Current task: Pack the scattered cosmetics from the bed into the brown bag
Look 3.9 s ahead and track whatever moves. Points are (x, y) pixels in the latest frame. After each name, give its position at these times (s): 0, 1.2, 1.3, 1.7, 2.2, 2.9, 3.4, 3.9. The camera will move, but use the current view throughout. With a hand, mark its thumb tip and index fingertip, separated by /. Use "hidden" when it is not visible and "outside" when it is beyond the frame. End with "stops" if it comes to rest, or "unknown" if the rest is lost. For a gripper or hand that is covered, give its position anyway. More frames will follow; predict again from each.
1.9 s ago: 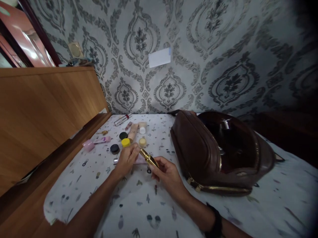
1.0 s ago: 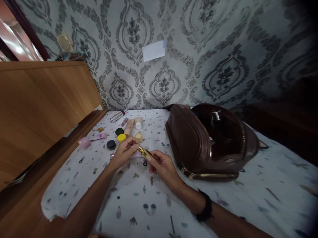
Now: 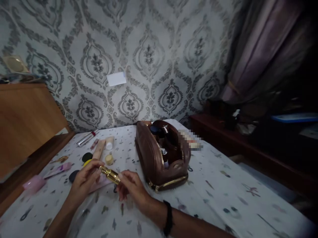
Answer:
gold cosmetic tube: (111, 175) (112, 176) (111, 175) (113, 174) (113, 172) (135, 128) (156, 125) (157, 135)
left hand: (102, 168)/(104, 166) (103, 165)/(98, 176) (105, 165)/(103, 171) (105, 166)/(106, 165) (103, 165)/(104, 165) (127, 120)/(124, 121) (156, 120)/(156, 120) (155, 131)/(157, 130)
right hand: (120, 172)/(117, 179) (118, 178)/(120, 176) (118, 175)/(120, 175) (119, 172)/(119, 178) (124, 168)/(118, 180) (117, 173)/(113, 189) (121, 174)/(114, 189) (123, 175)/(114, 190)

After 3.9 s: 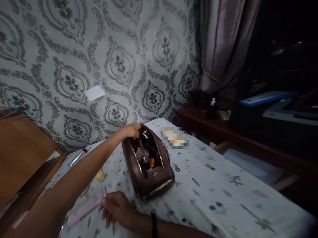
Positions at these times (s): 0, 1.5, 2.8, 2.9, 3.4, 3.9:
left hand: (138, 138)/(140, 137) (114, 152)/(116, 150) (96, 192)/(99, 197) (96, 191)/(99, 193) (101, 177)/(102, 169) (102, 178)/(102, 172)
right hand: (102, 196)/(100, 212) (94, 205)/(101, 215) (96, 207)/(96, 213) (98, 207)/(98, 213) (99, 210)/(98, 217) (95, 208)/(98, 215)

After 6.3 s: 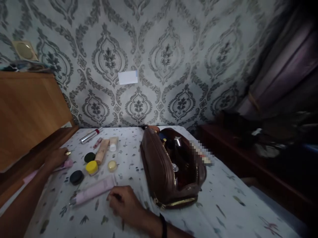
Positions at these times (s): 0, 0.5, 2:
gold makeup brush: (68, 153) hidden (99, 178)
right hand: (111, 200)/(109, 206) (110, 201)/(107, 206) (107, 192)/(109, 197)

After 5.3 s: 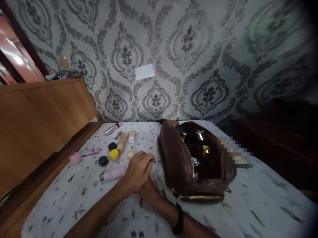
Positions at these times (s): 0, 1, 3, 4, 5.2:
small pink lip gloss: (118, 135) (118, 135) (118, 135) (117, 137) (124, 157)
left hand: (152, 160)/(156, 163) (142, 161)/(144, 170) unknown
right hand: (130, 181)/(128, 179) (132, 184)/(125, 185) (130, 179)/(129, 183) (129, 177)/(129, 181) (130, 168)/(131, 159)

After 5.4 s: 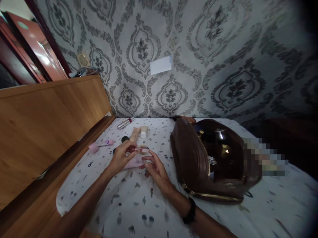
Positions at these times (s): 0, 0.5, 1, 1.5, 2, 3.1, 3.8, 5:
small pink lip gloss: (140, 150) (146, 152) (151, 154) (189, 116) (201, 128) hidden hidden hidden
left hand: (138, 151)/(138, 148) (140, 151)/(138, 149) (145, 149)/(142, 148) (185, 112)/(180, 111) (199, 124)/(201, 124) (198, 130)/(201, 128) (198, 133)/(201, 130) (159, 139)/(159, 140)
right hand: (145, 161)/(147, 150) (148, 160)/(150, 153) (151, 157)/(151, 154) (151, 158)/(148, 155) (153, 158)/(147, 158) (155, 159)/(148, 164) (151, 158)/(148, 165) (144, 167)/(144, 171)

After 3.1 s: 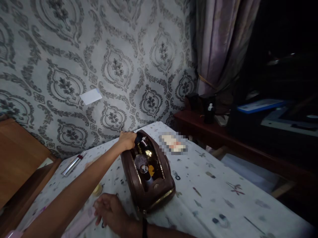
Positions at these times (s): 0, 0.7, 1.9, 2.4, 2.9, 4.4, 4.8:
left hand: (132, 144)/(136, 140) (134, 146)/(136, 142) (103, 169)/(105, 170) (81, 189)/(86, 185) (96, 193)/(97, 190) (73, 198)/(72, 193) (75, 199)/(76, 191)
right hand: (94, 201)/(96, 208) (91, 203)/(96, 211) (93, 217)/(94, 222) (91, 217)/(93, 224) (87, 218)/(91, 227) (89, 217)/(91, 216) (84, 216)/(89, 213)

